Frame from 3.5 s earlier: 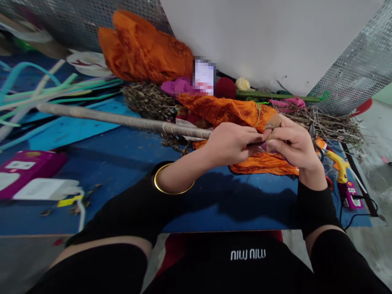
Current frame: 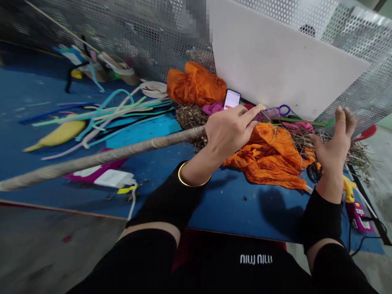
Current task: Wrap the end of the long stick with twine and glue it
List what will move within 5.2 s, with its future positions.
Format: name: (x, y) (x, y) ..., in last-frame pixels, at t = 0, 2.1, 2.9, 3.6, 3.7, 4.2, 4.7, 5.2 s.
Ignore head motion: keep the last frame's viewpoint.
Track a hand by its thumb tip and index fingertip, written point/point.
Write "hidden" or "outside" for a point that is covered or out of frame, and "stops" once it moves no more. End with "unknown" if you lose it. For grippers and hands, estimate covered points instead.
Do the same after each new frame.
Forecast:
long wrapped stick with purple looped end: (181, 137) (226, 146) (229, 144) (232, 150) (230, 150) (227, 149) (208, 143) (192, 138)
thin twine strand: hidden hidden (289, 142) (288, 144) (288, 144) (286, 150) (295, 145) (297, 140)
left hand: (253, 120)/(259, 108) (276, 153)/(273, 146) (279, 159)/(275, 152) (275, 163)/(277, 155) (274, 163)/(274, 159) (275, 164)/(271, 161) (270, 143)/(273, 137) (260, 129)/(261, 122)

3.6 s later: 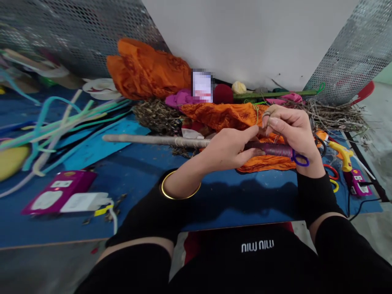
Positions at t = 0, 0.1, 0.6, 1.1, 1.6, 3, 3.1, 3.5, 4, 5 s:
long wrapped stick with purple looped end: (202, 144) (200, 144) (197, 144) (167, 142) (142, 139) (162, 150) (166, 149) (167, 147) (183, 145) (198, 147)
thin twine strand: (265, 124) (263, 125) (260, 134) (274, 124) (280, 116) (262, 133) (266, 135) (255, 135) (260, 133) (267, 130)
left hand: (259, 149)/(262, 139) (258, 149)/(259, 143) (259, 149)/(255, 147) (247, 127)/(252, 118) (231, 112)/(232, 101) (249, 121)/(248, 108) (250, 122)/(250, 110) (249, 122)/(247, 109) (254, 132)/(251, 121) (264, 151)/(264, 147)
right hand: (269, 118)/(272, 133) (266, 123)/(272, 138) (259, 139)/(267, 148) (282, 130)/(282, 132) (307, 131)/(305, 132) (287, 124)/(283, 157) (295, 119)/(290, 156) (272, 126)/(281, 154) unknown

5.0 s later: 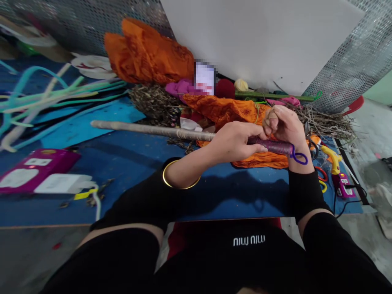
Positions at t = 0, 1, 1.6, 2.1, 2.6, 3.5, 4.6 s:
long wrapped stick with purple looped end: (199, 136) (164, 125) (149, 128) (157, 132) (170, 134) (184, 134) (201, 132)
thin twine strand: (268, 127) (286, 120) (262, 118) (269, 127) (280, 128) (263, 130) (278, 120)
left hand: (263, 147)/(262, 143) (246, 120)/(250, 111) (238, 108)/(242, 98) (245, 112)/(248, 100) (256, 122)/(254, 110) (251, 123)/(252, 115) (260, 134)/(262, 131)
right hand: (272, 100)/(276, 123) (292, 125)/(299, 134) (266, 122)/(261, 122) (293, 117)/(277, 136) (315, 106)/(300, 139) (282, 118)/(278, 144) (276, 100)/(284, 119)

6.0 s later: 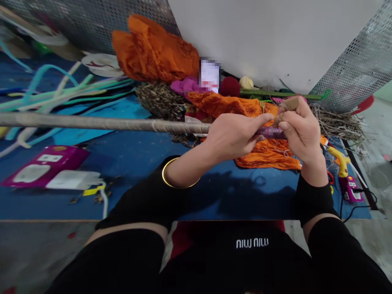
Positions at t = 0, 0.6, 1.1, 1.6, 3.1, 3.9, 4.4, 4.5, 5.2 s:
long wrapped stick with purple looped end: (181, 127) (169, 130) (170, 131) (188, 132) (162, 124) (153, 124) (151, 123) (149, 123) (168, 128)
thin twine strand: (277, 119) (269, 127) (258, 126) (263, 132) (307, 107) (283, 121) (275, 123) (280, 126) (263, 128)
left hand: (259, 134)/(269, 117) (257, 124)/(259, 115) (255, 118)/(257, 107) (260, 119)/(263, 111) (243, 109)/(245, 103) (236, 96)/(238, 92) (236, 95)/(239, 84) (235, 93)/(238, 84) (250, 107)/(253, 99)
right hand: (279, 120)/(274, 132) (268, 134)/(276, 146) (267, 145)/(263, 157) (274, 134)/(274, 159) (350, 88)/(338, 97) (312, 114)/(313, 109) (294, 122)/(295, 117) (308, 108)/(311, 107) (273, 128)/(264, 138)

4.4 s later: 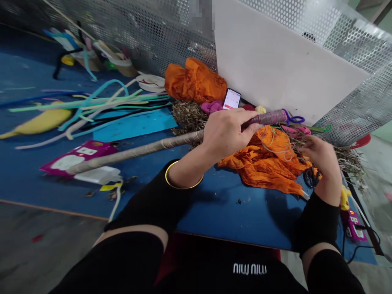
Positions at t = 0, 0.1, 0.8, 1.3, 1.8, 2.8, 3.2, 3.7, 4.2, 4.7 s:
long wrapped stick with purple looped end: (190, 138) (189, 138) (200, 143) (211, 141) (215, 147) (220, 149) (203, 140) (197, 143) (198, 145) (211, 139)
thin twine strand: (283, 149) (286, 151) (277, 153) (266, 155) (281, 147) (280, 150) (293, 144) (279, 153) (272, 147) (273, 145)
left hand: (258, 124)/(260, 116) (258, 123)/(259, 116) (267, 135)/(269, 128) (264, 144)/(267, 136) (272, 164)/(269, 165) (270, 166)/(271, 168) (268, 148)/(267, 145) (264, 133)/(264, 128) (266, 133)/(266, 127) (261, 137)/(262, 128)
right hand: (300, 150)/(300, 145) (312, 139)/(315, 139) (287, 154)/(276, 161) (298, 138)/(296, 157) (288, 130)/(293, 144) (286, 146)/(281, 156) (299, 143)/(304, 151) (291, 188)/(298, 194) (296, 164)/(286, 181) (280, 149)/(278, 167)

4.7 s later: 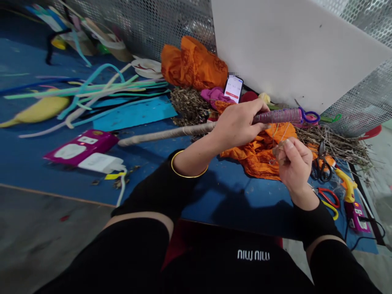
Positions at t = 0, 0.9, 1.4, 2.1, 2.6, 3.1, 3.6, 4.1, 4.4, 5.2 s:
long wrapped stick with purple looped end: (211, 127) (208, 125) (188, 154) (195, 182) (185, 186) (191, 192) (181, 186) (189, 189) (195, 180) (206, 166)
thin twine strand: (279, 134) (287, 134) (295, 164) (302, 169) (289, 163) (281, 167) (275, 176) (281, 156) (282, 166) (331, 259)
left hand: (265, 126)/(266, 116) (264, 118)/(274, 107) (256, 140)/(263, 128) (259, 158)/(269, 142) (259, 151)/(268, 132) (270, 163)/(282, 149) (267, 155)/(275, 144) (277, 162)/(286, 154) (269, 153)/(279, 139) (272, 139)/(279, 118)
right hand: (287, 138)/(283, 158) (298, 146)/(287, 160) (324, 192)/(310, 199) (332, 198)/(322, 191) (312, 191)/(306, 181) (280, 196)/(257, 191) (272, 223)/(263, 212) (275, 178)/(260, 168) (272, 202)/(267, 197) unknown

